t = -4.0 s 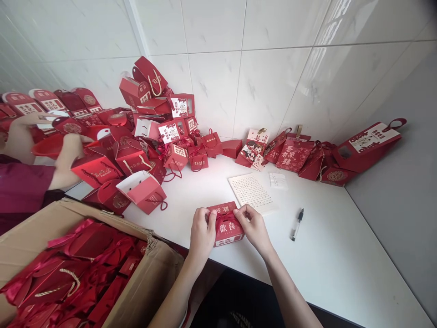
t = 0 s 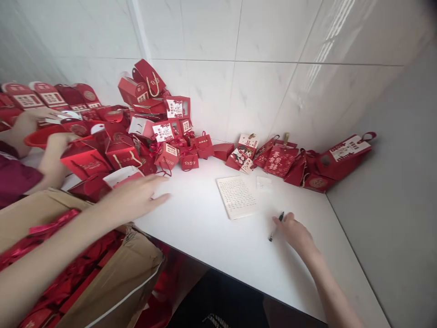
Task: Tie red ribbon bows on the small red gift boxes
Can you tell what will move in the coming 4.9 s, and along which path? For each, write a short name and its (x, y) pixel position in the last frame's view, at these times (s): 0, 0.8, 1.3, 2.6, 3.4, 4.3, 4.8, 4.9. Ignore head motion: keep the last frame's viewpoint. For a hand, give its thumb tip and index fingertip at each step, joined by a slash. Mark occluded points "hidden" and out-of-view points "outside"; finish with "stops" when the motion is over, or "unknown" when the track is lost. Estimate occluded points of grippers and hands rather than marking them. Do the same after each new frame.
black and clear pen: (276, 227) (258, 205) (257, 207) (264, 206) (276, 216) stops
red gift bag with gold floral print: (297, 169) (297, 169) (297, 169) (297, 169) (297, 169) (298, 168) (308, 188) (308, 194)
right hand: (278, 219)/(283, 222) (246, 192)/(243, 200) (240, 202)/(247, 210) (245, 197)/(250, 207) (292, 199)/(288, 193) (301, 161)/(302, 163) (330, 184)/(327, 187) (328, 190)/(326, 193)

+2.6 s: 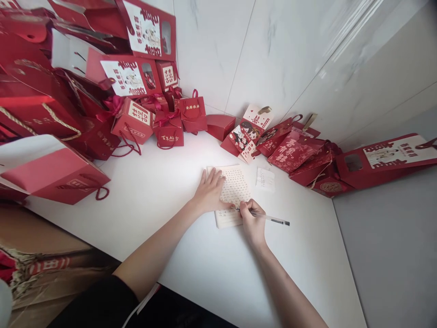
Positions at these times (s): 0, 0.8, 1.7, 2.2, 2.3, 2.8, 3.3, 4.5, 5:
black and clear pen: (264, 216) (277, 228) stops
red gift bag with gold floral print: (314, 167) (314, 167) (315, 168) (335, 207) (333, 214) (347, 221) (363, 228) (405, 282) (405, 282)
small red gift box with ribbon and cord handle: (169, 130) (169, 130) (169, 130) (169, 130) (169, 130) (162, 124) (167, 136) (207, 241) (207, 241)
left hand: (232, 205)/(224, 179) (216, 190)/(223, 186) (212, 186)/(220, 185) (212, 182)/(217, 177) (207, 175)/(210, 165) (177, 129)/(142, 124) (172, 150)/(146, 139) (196, 263)/(201, 229) (201, 294)/(203, 254)
right hand: (241, 203)/(246, 216) (300, 210)/(295, 199) (320, 158)/(320, 162) (369, 209)/(352, 203) (362, 216)/(347, 210) (336, 219)/(346, 216) (341, 223)/(339, 219) (212, 252)/(220, 228) (218, 257)/(223, 235)

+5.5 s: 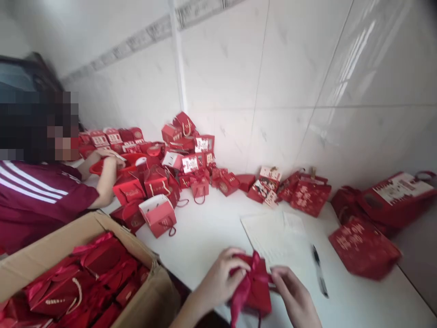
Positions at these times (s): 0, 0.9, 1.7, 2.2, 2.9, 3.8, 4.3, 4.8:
small red gift box with ribbon and cord handle: (251, 283) (251, 282) (251, 290) (258, 279) stops
left hand: (244, 270)/(252, 273) (239, 272)/(236, 263) (249, 283)/(253, 287) (250, 273)/(253, 274) (252, 272)/(256, 273) (256, 271)/(257, 273) stops

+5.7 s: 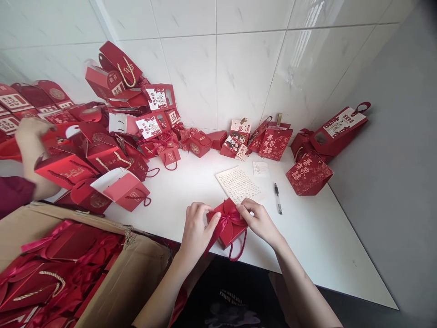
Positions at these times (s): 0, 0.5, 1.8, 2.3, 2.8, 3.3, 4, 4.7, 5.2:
left hand: (217, 213)/(214, 214) (217, 211)/(215, 217) (214, 214)/(215, 213) (217, 209)/(217, 211) (218, 214)/(219, 215) (220, 218)/(221, 223) (221, 208)/(216, 219) (219, 214)/(218, 215) (224, 218)/(225, 217)
right hand: (238, 204)/(245, 219) (239, 210)/(248, 222) (230, 227)/(223, 219) (230, 229)/(222, 221) (229, 229)/(223, 226) (230, 229)/(223, 225) (232, 234)/(224, 233) (226, 243)/(217, 243) (226, 244)/(217, 243)

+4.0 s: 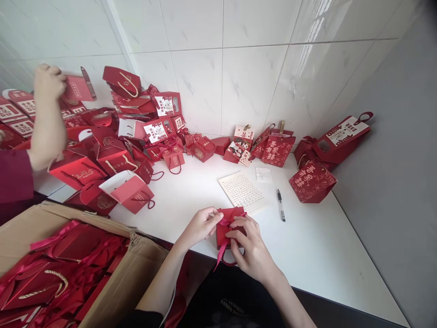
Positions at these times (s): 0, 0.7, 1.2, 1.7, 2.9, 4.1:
left hand: (224, 213)/(219, 223) (222, 218)/(221, 220) (227, 223)/(228, 222) (230, 224)/(231, 227) (228, 218)/(223, 211) (219, 213)/(216, 222)
right hand: (235, 239)/(226, 238) (229, 248)/(220, 247) (229, 249)/(220, 248) (221, 248)/(214, 246) (255, 214)/(254, 216) (248, 216)/(252, 230)

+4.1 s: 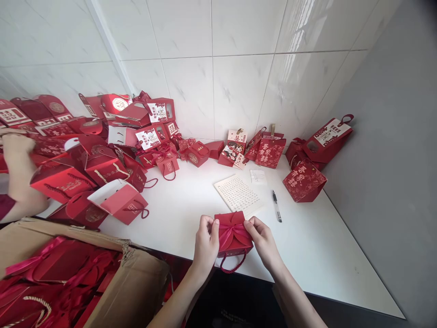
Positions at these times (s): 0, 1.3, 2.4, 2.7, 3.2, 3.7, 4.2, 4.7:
left hand: (217, 219)/(214, 228) (222, 216)/(222, 220) (217, 219)/(213, 233) (217, 220)/(213, 233) (225, 227)/(225, 220) (231, 227)/(232, 229) (234, 227)/(234, 230) (237, 228)/(237, 230)
right hand: (245, 220)/(250, 234) (230, 245)/(230, 227) (247, 219)/(253, 234) (250, 227)/(256, 246) (244, 246)/(250, 271) (244, 247)/(249, 273) (250, 278)/(256, 302) (211, 263)/(213, 279)

